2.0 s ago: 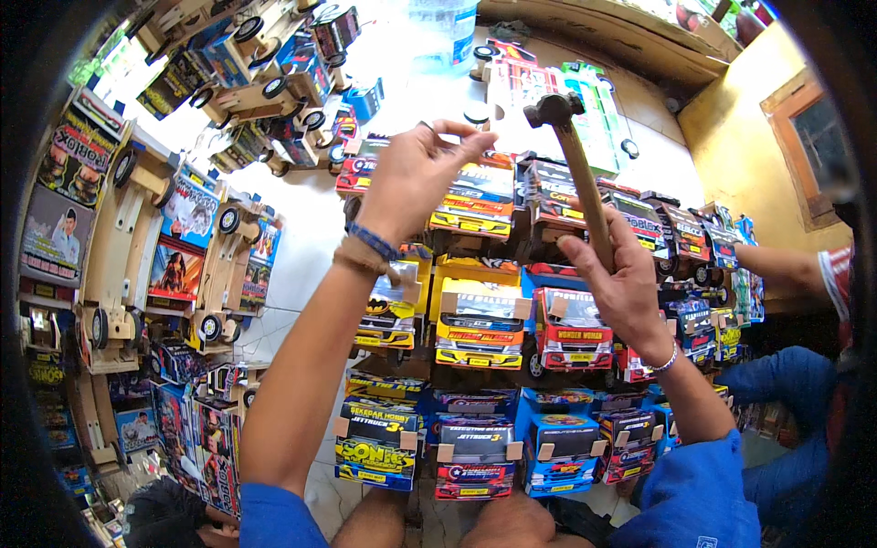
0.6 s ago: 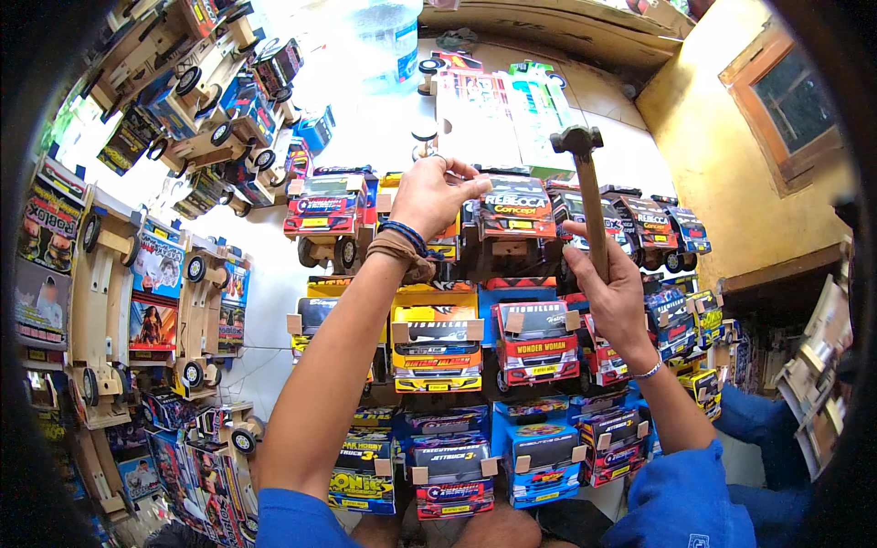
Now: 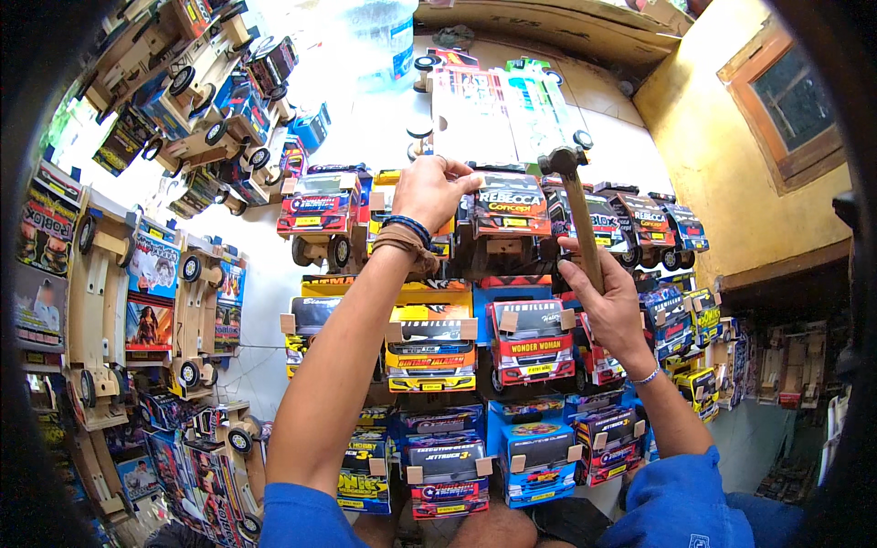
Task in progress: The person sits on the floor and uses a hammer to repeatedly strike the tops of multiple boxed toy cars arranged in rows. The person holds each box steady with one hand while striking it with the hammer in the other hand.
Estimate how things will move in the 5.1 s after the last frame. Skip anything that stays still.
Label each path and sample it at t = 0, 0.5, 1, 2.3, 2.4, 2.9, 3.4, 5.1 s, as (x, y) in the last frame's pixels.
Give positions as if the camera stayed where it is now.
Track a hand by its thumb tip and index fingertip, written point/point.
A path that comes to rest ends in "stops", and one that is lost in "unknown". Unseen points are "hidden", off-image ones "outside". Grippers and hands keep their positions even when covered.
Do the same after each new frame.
wooden-handled hammer: (581, 222) (548, 218) (545, 210) (582, 198) (573, 213) (632, 222) (619, 223) (623, 235)
small wooden block: hidden hidden hidden (533, 260) (547, 280) (590, 248) (563, 207) (547, 202)
left hand: (481, 180)/(465, 177) (480, 181)/(465, 176) (482, 180)/(470, 176) (534, 150)/(567, 225) (562, 170)/(584, 246) (588, 246)/(566, 252) (570, 201)/(561, 205) (555, 200)/(539, 196)
right hand: (565, 266)/(562, 240) (569, 261)/(568, 209) (568, 254)/(561, 207) (571, 273)/(564, 236) (575, 287)/(568, 264) (611, 242)/(600, 263) (608, 229)/(597, 252) (641, 271)/(639, 230)

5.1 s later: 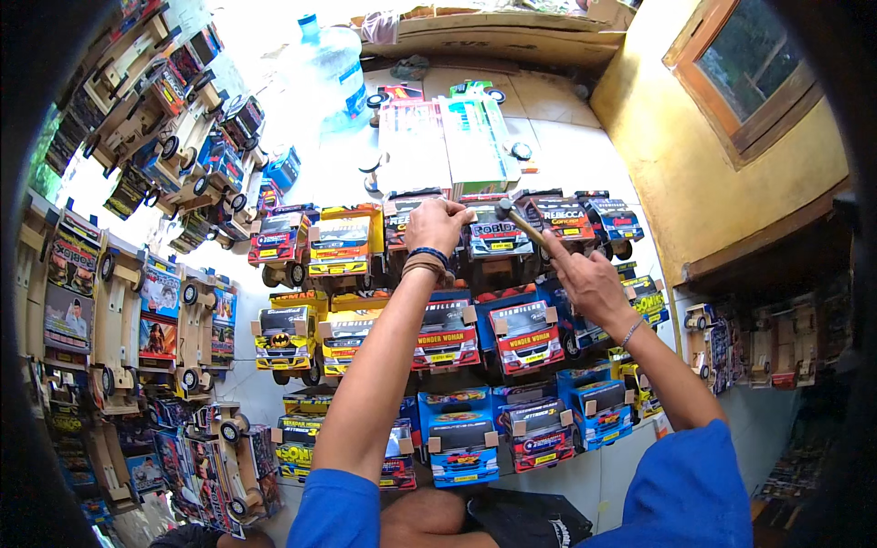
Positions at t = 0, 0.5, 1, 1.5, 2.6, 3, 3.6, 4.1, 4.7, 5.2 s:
wooden-handled hammer: (534, 236) (598, 254) (640, 457) hidden (658, 280) (648, 272) (590, 229) (579, 221) (584, 219) (453, 416)
small wooden block: hidden hidden hidden outside (516, 198) (513, 199) (519, 201) (524, 203) (523, 204) hidden
left hand: (472, 213)/(461, 212) (491, 243)/(490, 213) outside/(616, 461) unknown
right hand: (560, 266)/(547, 229) (596, 289)/(604, 250) (602, 527)/(601, 483) outside/(747, 533) (655, 316)/(649, 302) (642, 310)/(634, 301) (600, 257)/(596, 244) (592, 253)/(592, 218) (600, 250)/(599, 215) (510, 438)/(499, 418)

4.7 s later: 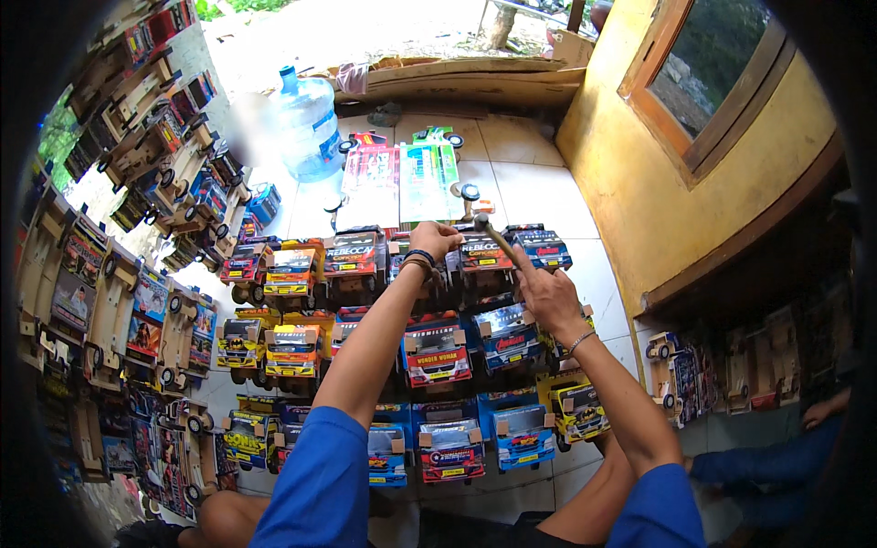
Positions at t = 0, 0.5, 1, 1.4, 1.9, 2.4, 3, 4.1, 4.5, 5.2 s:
wooden-handled hammer: (504, 249) (313, 387) outside outside stops
left hand: (460, 238)/(453, 236) (347, 371)/(348, 339) outside outside outside outside outside outside outside outside
right hand: (522, 278)/(519, 245) (366, 420)/(345, 394) outside/(242, 543) (261, 541)/(241, 536) (265, 540)/(240, 536) (265, 538)/(242, 536) (264, 541)/(246, 538) stops

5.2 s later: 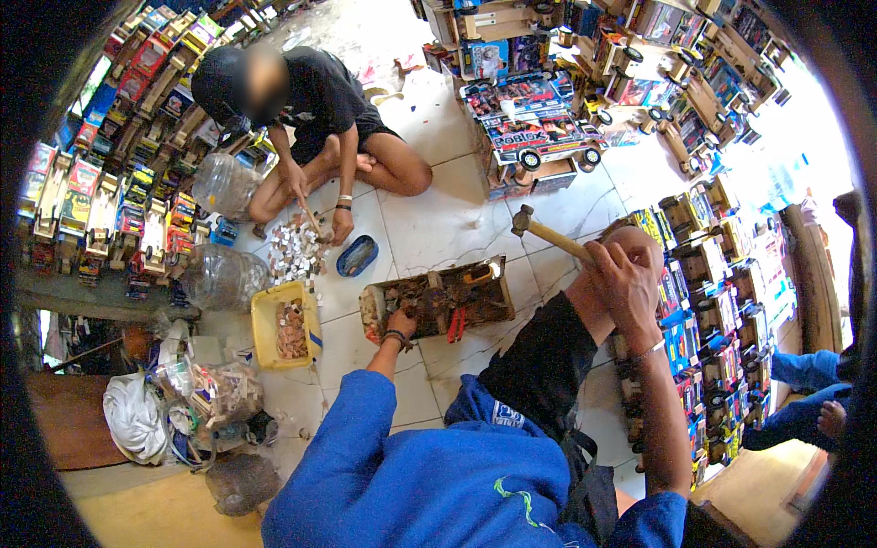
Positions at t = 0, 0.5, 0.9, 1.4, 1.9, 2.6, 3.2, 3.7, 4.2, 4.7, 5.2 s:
wooden-handled hammer: (560, 241) (559, 241) (561, 237) (637, 291) (682, 316) (761, 289) (758, 259) (772, 285) (762, 305) (757, 302) (752, 295)
small wooden block: hidden hidden (412, 307) hidden hidden (739, 279) (749, 260) (754, 248) (739, 248) stops
left hand: (415, 316)/(408, 309) (422, 318)/(411, 310) (410, 305)/(408, 312) (612, 344)/(613, 330) (653, 334)/(648, 330) (733, 278)/(739, 272) (747, 269)/(749, 269) (756, 247)/(752, 244) (744, 249)/(739, 244) stops
right hand: (594, 266)/(593, 250) (595, 266)/(591, 246) (591, 271)/(587, 252) (631, 342)/(638, 332) (674, 346)/(680, 343) (750, 285)/(740, 284) (747, 268)/(737, 269) (763, 288)/(752, 288) (752, 311)/(742, 314) (749, 309)/(741, 313) (745, 308)/(744, 306)

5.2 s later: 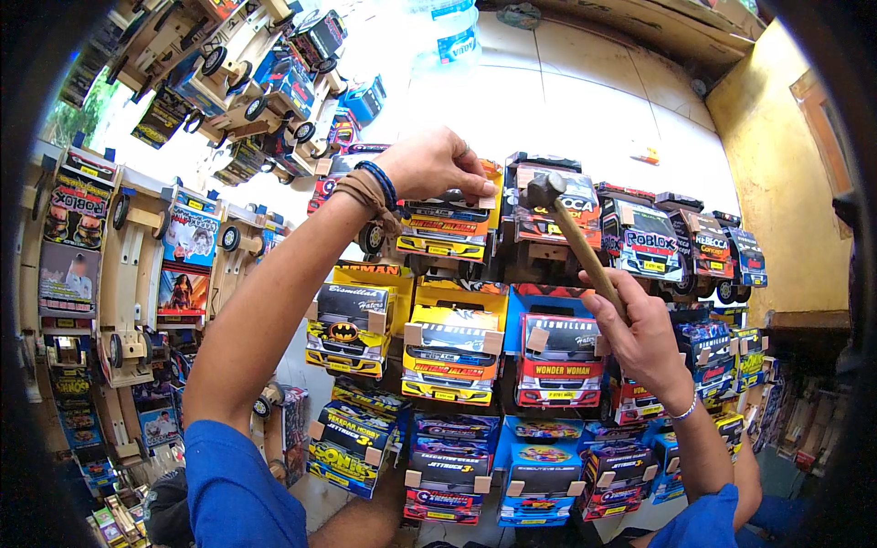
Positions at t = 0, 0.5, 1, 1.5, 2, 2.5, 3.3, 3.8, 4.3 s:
wooden-handled hammer: (578, 247) (522, 228) (526, 222) (518, 227) (516, 230) (524, 220) (670, 347) (652, 245) (674, 231)
small wooden block: hidden hidden hidden hidden hidden hidden (619, 396) (615, 275) (571, 185)
left hand: (492, 192)/(474, 189) (493, 195)/(478, 184) (499, 193)/(475, 180) (496, 194)/(476, 184) (491, 193)/(478, 184) (487, 178)/(474, 167) (637, 302)/(619, 356) (616, 273)/(614, 252) (572, 184)/(558, 174)
right hand: (591, 299)/(587, 279) (562, 275)/(547, 223) (566, 263)/(550, 215) (560, 264)/(541, 216) (561, 264)/(542, 215) (576, 260)/(557, 211) (635, 431)/(637, 379) (650, 316)/(656, 276) (667, 288)/(672, 258)

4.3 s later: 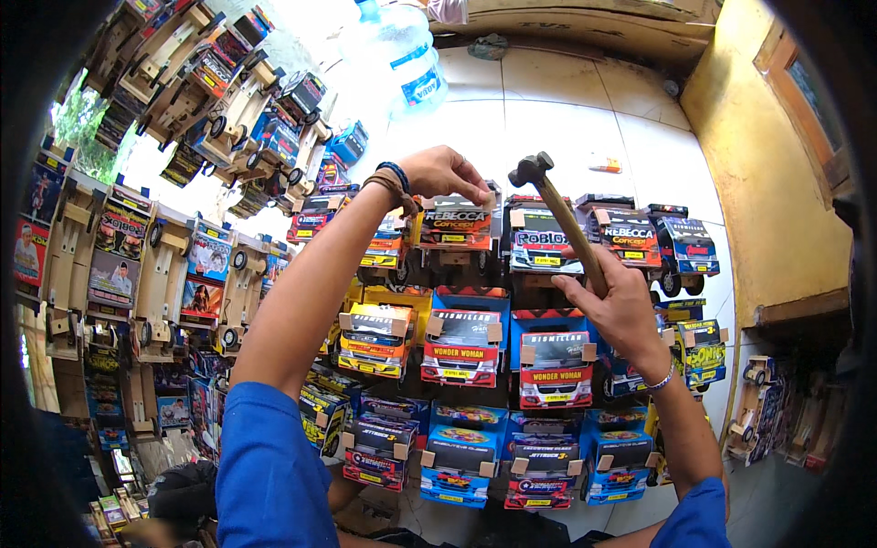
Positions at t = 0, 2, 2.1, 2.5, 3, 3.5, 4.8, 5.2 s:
wooden-handled hammer: (566, 226) (505, 213) (505, 209) (498, 215) (580, 237) (645, 325) (638, 326) (635, 313)
small wooden block: hidden hidden hidden hidden hidden (545, 211) (565, 214) (565, 221)
left hand: (485, 201)/(481, 194) (477, 200)/(479, 192) (476, 201)/(478, 192) (477, 203)/(478, 192) (477, 164)/(472, 160) (553, 209)/(548, 194) (567, 212)/(558, 204) (572, 214)/(564, 209)
right hand: (561, 279)/(571, 252) (541, 260)/(519, 214) (540, 257)/(519, 209) (533, 272)/(517, 216) (602, 297)/(605, 239) (650, 377)/(663, 329) (647, 373)/(656, 330) (645, 362)/(654, 315)

